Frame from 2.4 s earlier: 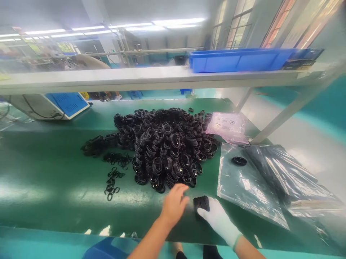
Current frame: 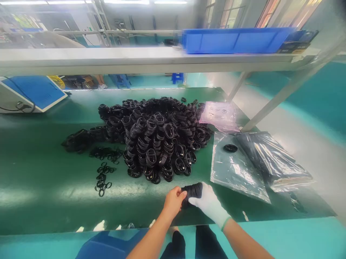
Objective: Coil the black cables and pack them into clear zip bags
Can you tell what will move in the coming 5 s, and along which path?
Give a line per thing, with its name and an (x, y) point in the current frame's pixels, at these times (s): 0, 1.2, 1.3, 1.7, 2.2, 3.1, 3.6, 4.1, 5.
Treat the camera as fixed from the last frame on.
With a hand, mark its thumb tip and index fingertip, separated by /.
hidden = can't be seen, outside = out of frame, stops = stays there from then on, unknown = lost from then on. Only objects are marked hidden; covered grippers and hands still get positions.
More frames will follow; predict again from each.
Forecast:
stack of black cable coils: (192, 193) (192, 198) (192, 197) (191, 197) (189, 193) (246, 178) (302, 162) outside outside
clear zip bag: (235, 167) (235, 167) (235, 167) (235, 167) (235, 167) (232, 161) (237, 153) (222, 166) (242, 226)
left hand: (187, 191)/(182, 197) (189, 214)/(185, 189) (189, 215)/(184, 190) (187, 212)/(185, 191) (182, 209)/(184, 189) (232, 180)/(234, 176) (245, 149)/(243, 151) (238, 108)/(233, 108) (272, 225)/(266, 217)
right hand: (193, 199)/(199, 186) (199, 189)/(200, 183) (193, 201)/(203, 183) (189, 207)/(204, 184) (187, 200)/(201, 183) unknown

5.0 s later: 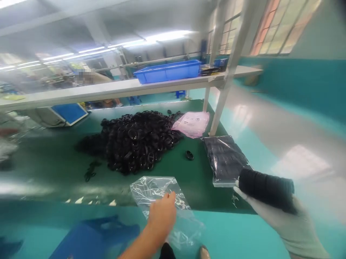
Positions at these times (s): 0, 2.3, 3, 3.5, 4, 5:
stack of black cable coils: (266, 190) (178, 172) (169, 176) (165, 178) (163, 178) (171, 175)
clear zip bag: (165, 209) (198, 189) (190, 196) (187, 198) (190, 198) (192, 197)
left hand: (167, 200)/(171, 198) (171, 191)/(172, 195) (160, 194)/(157, 203) (152, 192)/(152, 197) (158, 199)/(157, 186) (157, 197)/(156, 185)
right hand: (283, 184)/(256, 169) (178, 178)/(183, 163) (166, 181)/(172, 165) (162, 185)/(167, 168) (158, 188)/(162, 171) (164, 199)/(163, 183)

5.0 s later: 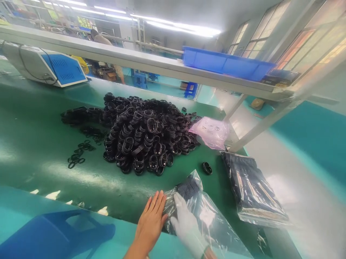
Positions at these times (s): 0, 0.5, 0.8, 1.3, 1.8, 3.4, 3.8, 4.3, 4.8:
stack of black cable coils: (188, 188) (186, 184) (183, 185) (170, 183) (170, 186) hidden (178, 190) (182, 186) (183, 185)
clear zip bag: (205, 219) (209, 218) (206, 220) (207, 216) (203, 210) hidden (189, 205) (193, 202) (199, 202)
left hand: (164, 213)/(167, 196) (165, 213)/(167, 196) (168, 196)/(168, 183) (198, 167)/(190, 170) (197, 170)/(193, 169) (179, 169)/(183, 167) (161, 195)/(169, 184) (159, 190)/(169, 182) (189, 165)/(191, 162)
right hand: (177, 219)/(175, 195) (178, 214)/(177, 193) (185, 215)/(179, 207) (206, 185)/(201, 183) (201, 188)/(203, 181) unknown

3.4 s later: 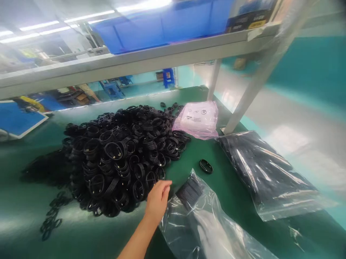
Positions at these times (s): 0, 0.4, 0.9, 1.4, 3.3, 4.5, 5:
stack of black cable coils: hidden (190, 191) (193, 185) (193, 183) (207, 174) (207, 174) (212, 173)
clear zip bag: hidden (200, 222) (203, 218) (209, 218) (218, 245) (216, 213) (214, 222)
stack of black cable coils: (205, 166) (205, 166) (205, 166) (205, 166) (205, 166) (208, 160) (166, 220)
left hand: (171, 190)/(176, 183) (162, 227)/(167, 211) (159, 222)/(167, 207) (180, 181)/(183, 173) (170, 223)/(173, 207) (210, 159)/(208, 155) (163, 239)/(166, 214)

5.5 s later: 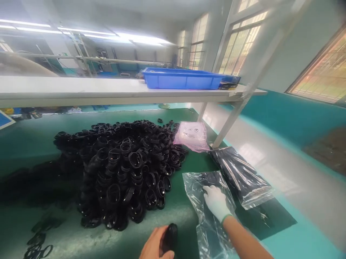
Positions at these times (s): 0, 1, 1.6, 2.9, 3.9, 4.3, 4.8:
clear zip bag: (214, 212) (219, 220) stops
stack of black cable coils: (180, 227) (163, 240) (157, 256) (167, 236) (167, 238) (163, 239) (162, 237)
right hand: (206, 193)/(205, 189) (169, 245)/(166, 220) outside/(155, 242) (172, 237)/(169, 225) (168, 233)/(168, 230) (169, 240)/(168, 232) (165, 243)/(167, 232)

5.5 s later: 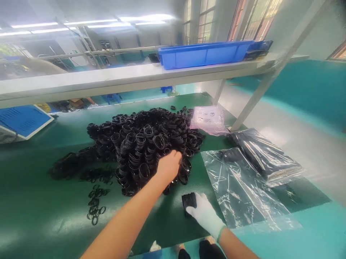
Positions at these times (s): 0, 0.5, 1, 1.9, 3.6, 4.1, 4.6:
stack of black cable coils: (189, 203) (190, 205) (188, 205) (186, 203) (181, 205) (183, 205) (182, 201)
left hand: (176, 166)/(179, 162) (174, 226)/(175, 201) (182, 224)/(180, 198) (156, 180)/(163, 180) (174, 221)/(177, 197) (171, 219)/(177, 197) (173, 213)/(178, 195)
right hand: (191, 209)/(192, 198) (191, 210)/(191, 201) (191, 209)/(191, 201) (184, 210)/(197, 191) unknown

